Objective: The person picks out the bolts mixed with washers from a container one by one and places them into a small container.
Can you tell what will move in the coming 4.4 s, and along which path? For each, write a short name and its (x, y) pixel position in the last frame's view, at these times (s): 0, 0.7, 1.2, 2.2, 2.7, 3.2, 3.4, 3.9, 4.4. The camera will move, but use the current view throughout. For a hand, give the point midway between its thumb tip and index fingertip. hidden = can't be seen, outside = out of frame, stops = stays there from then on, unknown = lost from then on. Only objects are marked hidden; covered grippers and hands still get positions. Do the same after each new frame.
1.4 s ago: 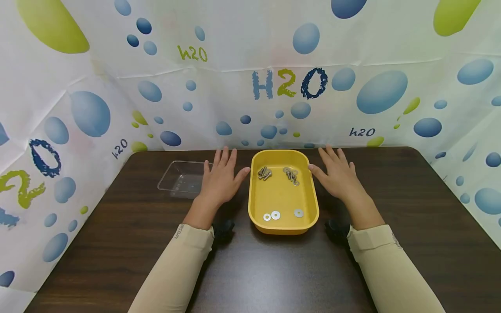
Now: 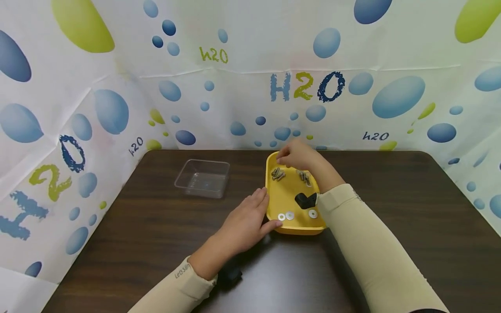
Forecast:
silver metal bolt: hidden hidden hidden hidden hidden (274, 164) (271, 158) (248, 134) (210, 149)
right hand: (271, 161) (277, 175) (275, 178) (270, 172) (269, 176) (269, 168) (265, 162) (239, 140) (202, 153)

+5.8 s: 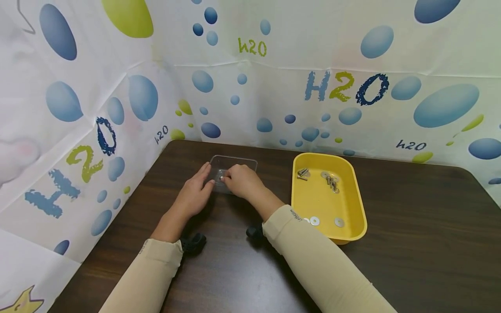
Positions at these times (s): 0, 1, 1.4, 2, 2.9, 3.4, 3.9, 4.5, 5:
silver metal bolt: (223, 177) hidden hidden hidden hidden (250, 184) stops
right hand: (217, 182) (219, 185) (220, 184) (223, 177) (291, 145) (299, 167) (295, 179) (298, 182) (294, 178)

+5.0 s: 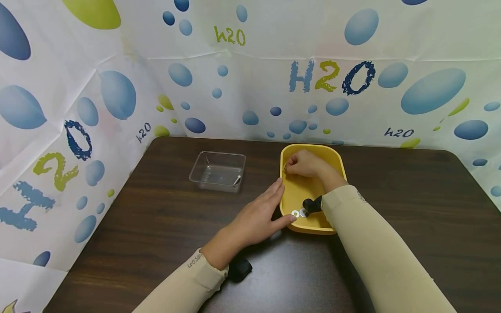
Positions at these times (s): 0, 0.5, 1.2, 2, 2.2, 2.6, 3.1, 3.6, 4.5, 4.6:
silver metal bolt: hidden hidden hidden hidden (285, 163) (279, 149) (242, 146) (219, 164) (214, 181) (214, 181)
right hand: (281, 172) (279, 172) (279, 171) (280, 166) (280, 162) (272, 152) (236, 151) (214, 168) (209, 180) (209, 180)

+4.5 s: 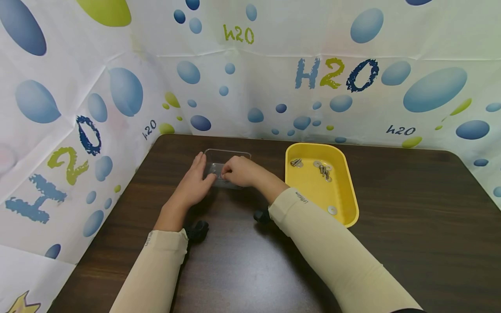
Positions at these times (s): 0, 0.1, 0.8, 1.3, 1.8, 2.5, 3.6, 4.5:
right hand: (216, 177) (216, 177) (216, 177) (216, 177) (218, 171) (253, 142) (288, 157) (286, 169)

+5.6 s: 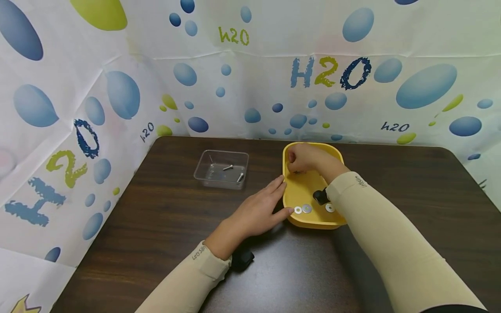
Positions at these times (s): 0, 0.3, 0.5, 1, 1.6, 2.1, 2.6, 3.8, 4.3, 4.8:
silver metal bolt: hidden (290, 164) (292, 164) (292, 157) (273, 146) (257, 151) (243, 157) hidden hidden hidden
right hand: (286, 167) (285, 167) (287, 167) (286, 159) (266, 146) (250, 153) (236, 158) (226, 177) stops

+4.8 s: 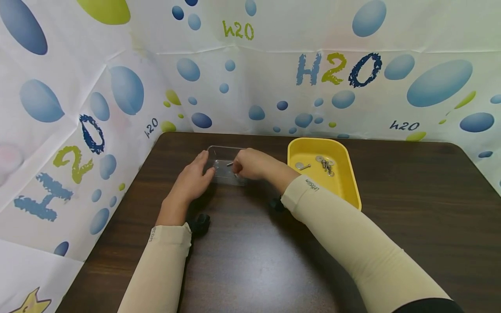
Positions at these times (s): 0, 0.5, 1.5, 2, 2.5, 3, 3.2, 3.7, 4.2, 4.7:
left hand: (204, 159) (206, 158) (261, 167) (287, 189) (291, 198) stops
right hand: (231, 174) (230, 167) (271, 142) (292, 151) (296, 162) (299, 169) (299, 169) (296, 169) (297, 168) (298, 175)

